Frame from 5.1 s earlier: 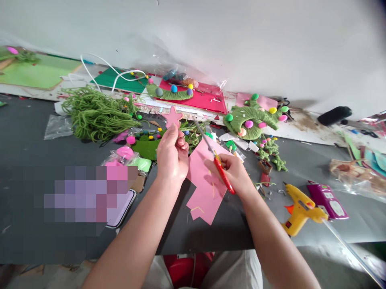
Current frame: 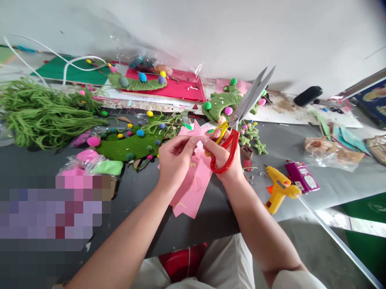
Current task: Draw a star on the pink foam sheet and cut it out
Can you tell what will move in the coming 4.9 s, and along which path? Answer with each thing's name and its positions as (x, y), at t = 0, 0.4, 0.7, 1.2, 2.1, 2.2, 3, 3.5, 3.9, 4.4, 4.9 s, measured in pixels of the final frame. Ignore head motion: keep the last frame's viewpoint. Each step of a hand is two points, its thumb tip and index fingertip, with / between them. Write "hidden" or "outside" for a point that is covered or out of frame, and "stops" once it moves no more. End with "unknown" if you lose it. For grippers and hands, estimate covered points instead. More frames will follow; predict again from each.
small pink foam star: (198, 132) (197, 133) (197, 133) (199, 136) (199, 139) (199, 139) (196, 144) (180, 130) (163, 121) (170, 125) (178, 128)
scissors with red and yellow handles: (233, 123) (233, 124) (233, 124) (235, 127) (234, 128) (234, 128) (234, 126) (230, 126) (196, 144) stops
left hand: (200, 136)/(200, 141) (197, 134)/(197, 136) (198, 137)/(195, 127) (200, 142)/(197, 133) (197, 142)/(197, 139) (197, 142)/(197, 140) (199, 145)/(196, 149) (185, 129)/(182, 132) (168, 120)/(165, 121) (176, 126)/(174, 125) (183, 128)/(180, 131)
right hand: (202, 137)/(215, 138) (202, 138)/(214, 139) (202, 138)/(215, 139) (201, 138)/(213, 140) (200, 138)/(212, 140) (199, 139)/(211, 140) (200, 139)/(213, 139) (203, 134)/(213, 142) (183, 159)/(203, 162) (183, 158)/(201, 163) (184, 155)/(199, 163)

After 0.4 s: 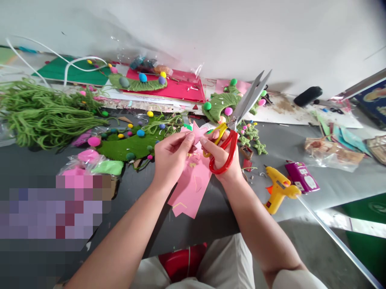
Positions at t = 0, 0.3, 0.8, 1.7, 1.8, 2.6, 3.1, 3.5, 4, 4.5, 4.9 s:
small pink foam star: (197, 133) (197, 133) (199, 136) (199, 139) (199, 139) (196, 144) (180, 130) (164, 121) (170, 125) (178, 128) (180, 128)
scissors with red and yellow handles: (233, 124) (233, 125) (234, 127) (234, 128) (234, 128) (234, 127) (229, 126) (196, 144) stops
left hand: (197, 134)/(197, 136) (198, 137)/(195, 128) (200, 143)/(197, 134) (197, 142)/(197, 139) (197, 142)/(197, 140) (199, 146)/(196, 149) (186, 129)/(182, 132) (168, 120)/(165, 121) (176, 127)/(174, 125) (183, 128)/(180, 131) (185, 127)/(181, 135)
right hand: (202, 138)/(214, 139) (202, 138)/(215, 139) (201, 138)/(213, 140) (200, 139)/(212, 140) (199, 139)/(211, 140) (200, 139)/(213, 140) (203, 134)/(213, 142) (183, 159)/(203, 162) (183, 158)/(201, 163) stops

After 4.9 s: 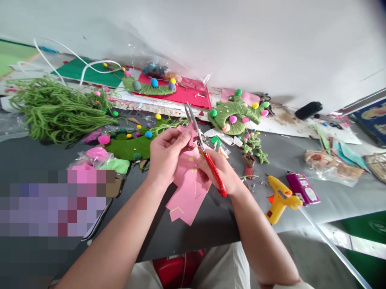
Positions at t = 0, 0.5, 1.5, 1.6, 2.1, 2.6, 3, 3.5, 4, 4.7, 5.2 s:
small pink foam star: (189, 132) (189, 133) (185, 136) (185, 136) (183, 139) (182, 141) (181, 140) (186, 135) (199, 141) (203, 149) (184, 130)
scissors with red and yellow handles: (203, 149) (203, 148) (209, 152) (209, 152) (212, 155) (212, 157) (213, 156) (215, 142) (232, 134) (230, 133) (204, 149)
left hand: (195, 132)/(190, 139) (194, 132)/(190, 137) (190, 136)/(188, 139) (190, 136)/(189, 139) (190, 140)/(188, 141) (187, 142)/(183, 143) (186, 143)/(183, 145) (191, 136)/(189, 138) (202, 140)/(197, 145) (204, 148)/(201, 152) (186, 128)/(182, 130)
right hand: (189, 159)/(203, 168) (187, 159)/(203, 168) (196, 162)/(218, 171) (197, 163)/(218, 171) (202, 166)/(221, 172) (203, 170)/(223, 173) (203, 169)/(223, 171) (203, 150)/(213, 159) (205, 146)/(215, 147) (209, 144)/(216, 149) (191, 161)/(205, 163)

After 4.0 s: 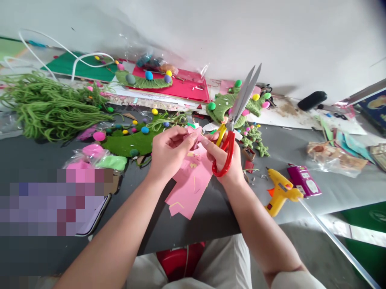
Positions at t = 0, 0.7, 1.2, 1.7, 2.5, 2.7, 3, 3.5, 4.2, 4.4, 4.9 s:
small pink foam star: (195, 135) (200, 143) (180, 124) (173, 120) (199, 136) (200, 137) (200, 139) (200, 140) (175, 120) (169, 117) (172, 118)
scissors with red and yellow handles: (230, 127) (229, 126) (201, 143) (215, 139) (242, 130) (241, 129) (241, 129) (240, 128) (209, 139) (201, 142) (196, 146)
left hand: (199, 134)/(194, 139) (202, 142)/(198, 146) (181, 122)/(177, 124) (176, 120)/(173, 124) (202, 135)/(198, 140) (202, 136)/(198, 141) (205, 138)/(202, 143) (204, 141)/(204, 147) (179, 119)/(181, 127) (173, 116)/(177, 123) (176, 118)/(178, 126)
right hand: (202, 140)/(213, 141) (206, 138)/(214, 143) (188, 155)/(204, 158) unknown

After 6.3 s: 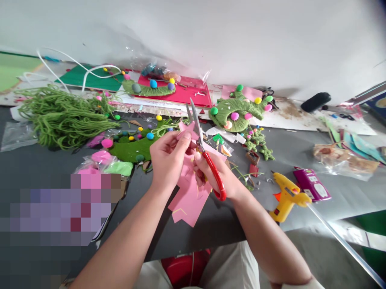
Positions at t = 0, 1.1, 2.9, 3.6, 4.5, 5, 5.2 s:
small pink foam star: (188, 132) (180, 131) (185, 137) (186, 137) (183, 137) (179, 143) (179, 143)
scissors with red and yellow handles: (203, 149) (205, 150) (205, 150) (202, 150) (204, 151) (207, 155) (207, 155)
left hand: (192, 133)/(193, 141) (184, 133)/(184, 144) (187, 139)/(184, 150) (189, 139)/(187, 150) (186, 139)/(182, 151) (181, 144)/(175, 154) (181, 144)/(175, 154)
right hand: (192, 156)/(198, 171) (194, 159)/(211, 170) (199, 161)/(211, 171) (197, 158)/(208, 172) (196, 162)/(214, 170) (203, 166)/(218, 172) (203, 165)/(218, 172)

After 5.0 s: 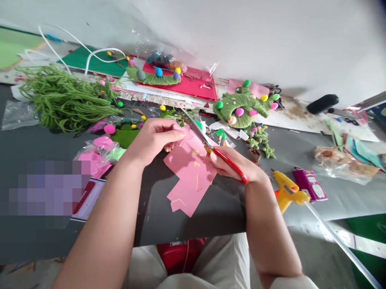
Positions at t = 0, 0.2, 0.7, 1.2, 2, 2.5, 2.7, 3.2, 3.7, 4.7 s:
small pink foam star: (183, 132) (183, 133) (183, 132) (183, 132) (184, 131) (185, 132) (184, 132) (181, 135) (179, 134) (202, 131)
scissors with red and yellow handles: (210, 147) (211, 147) (209, 147) (209, 147) (210, 147) (209, 146) (209, 147) (209, 150) (209, 151) (234, 124)
left hand: (185, 134)/(178, 143) (185, 134)/(178, 144) (185, 134)/(179, 144) (186, 134)/(180, 143) (186, 134)/(180, 143) (188, 134)/(182, 144) (187, 135)/(183, 144) (183, 138)/(176, 146) (181, 137)/(171, 144) (202, 129)/(198, 140)
right hand: (206, 157)/(220, 165) (206, 156)/(220, 165) (206, 156)/(221, 166) (207, 155)/(221, 166) (206, 155)/(221, 167) (205, 155)/(221, 166) (205, 156)/(220, 167) (204, 159)/(220, 169) (204, 162)/(222, 168) (208, 136)/(218, 142)

